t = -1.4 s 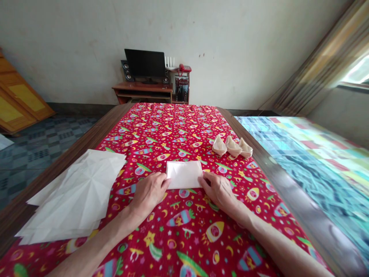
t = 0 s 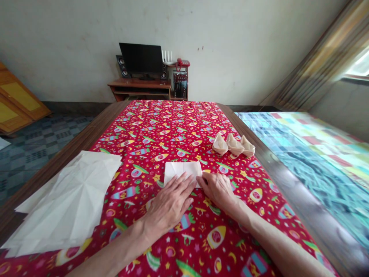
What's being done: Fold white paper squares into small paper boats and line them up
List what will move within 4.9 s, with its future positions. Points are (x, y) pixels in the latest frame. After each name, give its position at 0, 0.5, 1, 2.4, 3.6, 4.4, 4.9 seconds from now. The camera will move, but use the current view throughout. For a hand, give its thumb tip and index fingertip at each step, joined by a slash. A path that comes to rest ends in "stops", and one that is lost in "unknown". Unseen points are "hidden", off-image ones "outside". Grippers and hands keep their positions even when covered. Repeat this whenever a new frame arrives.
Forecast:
white paper square being folded: (183, 173) (183, 173) (183, 174) (181, 175) (184, 172) (189, 188) (188, 178)
left hand: (190, 197)/(196, 181) (190, 201)/(197, 184) (189, 200)/(197, 185) (177, 182)/(176, 165) (178, 185)/(181, 186) (177, 196)/(182, 194) (177, 185)/(174, 191)
right hand: (199, 177)/(205, 185) (199, 177)/(205, 185) (201, 176)/(201, 172) (196, 180)/(193, 165) (189, 189)/(188, 187) (200, 193)/(194, 190) (201, 188)/(203, 196)

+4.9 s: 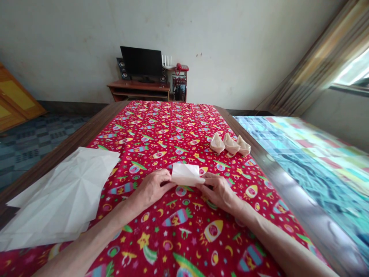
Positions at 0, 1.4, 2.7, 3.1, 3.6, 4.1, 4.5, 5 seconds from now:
left hand: (175, 181)/(172, 187) (187, 191)/(195, 179) (174, 188)/(175, 184) (176, 185)/(178, 184) (180, 183)/(190, 173) (181, 185)/(177, 192) (180, 179)/(176, 185) (180, 179)/(176, 184)
right hand: (198, 184)/(201, 192) (197, 173)/(203, 182) (201, 181)/(203, 186) (197, 182)/(201, 186) (195, 184)/(197, 189) (195, 187)/(195, 190) (194, 189)/(195, 192) (193, 198)/(188, 191)

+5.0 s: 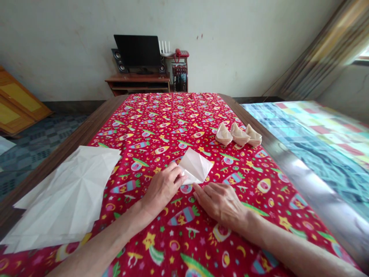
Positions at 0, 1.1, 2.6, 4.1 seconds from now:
white paper square being folded: (194, 166) (194, 166) (193, 168) (193, 177)
left hand: (184, 175)/(180, 181) (184, 175)/(179, 180) (182, 194)/(195, 184) (177, 178)/(188, 176)
right hand: (199, 195)/(194, 187) (199, 193)/(196, 187) (200, 189)/(203, 193) (203, 194)/(201, 193)

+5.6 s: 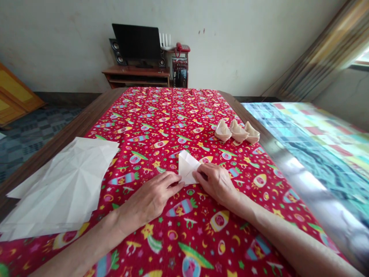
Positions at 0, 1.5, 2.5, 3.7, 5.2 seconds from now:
left hand: (172, 190)/(187, 186) (185, 168)/(191, 163) (188, 165)/(188, 165) (187, 164)/(189, 159) (185, 194)/(193, 180)
right hand: (196, 173)/(201, 179) (196, 172)/(200, 178) (195, 173)/(200, 178) (194, 173)/(191, 173) (199, 174)/(196, 169)

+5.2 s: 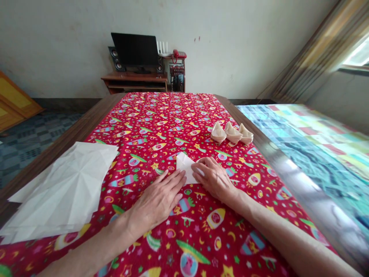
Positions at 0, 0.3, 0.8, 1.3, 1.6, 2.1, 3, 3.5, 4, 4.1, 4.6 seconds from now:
left hand: (182, 194)/(190, 180) (182, 194)/(189, 180) (183, 187)/(186, 184) (189, 177)/(195, 156) (189, 178)/(194, 158) (189, 177)/(195, 160) (190, 177)/(198, 158) (189, 176)/(187, 165) (185, 169)/(182, 168) (187, 167)/(183, 167) (175, 172)/(182, 172)
right hand: (196, 174)/(193, 170) (203, 182)/(192, 171) (209, 187)/(200, 180) (202, 178)/(208, 175) (206, 176)/(207, 177) (206, 178)/(209, 181) (204, 178)/(205, 174) (202, 181)/(205, 183) (199, 170)/(198, 169) (197, 169)/(197, 170) (201, 176)/(199, 178)

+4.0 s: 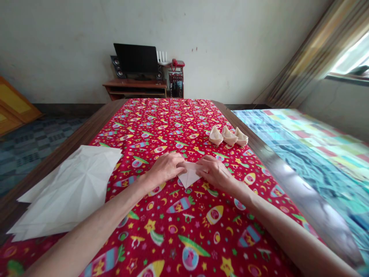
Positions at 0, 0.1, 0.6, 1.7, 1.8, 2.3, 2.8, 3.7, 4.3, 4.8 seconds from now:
left hand: (185, 170)/(182, 168) (187, 168)/(183, 168) (176, 172)/(182, 173) (174, 169)/(177, 169) (173, 168)/(173, 171) (168, 171)/(178, 167) (185, 187)/(190, 173) (181, 168)/(181, 154) (182, 168)/(187, 150) (181, 170)/(183, 174)
right hand: (198, 170)/(197, 170) (196, 170)/(196, 171) (200, 176)/(198, 178) (197, 183)/(189, 175) (197, 183)/(189, 174) (198, 183)/(189, 175) (198, 182)/(193, 176) (202, 174)/(204, 175) (201, 169)/(200, 163) (205, 172)/(203, 175)

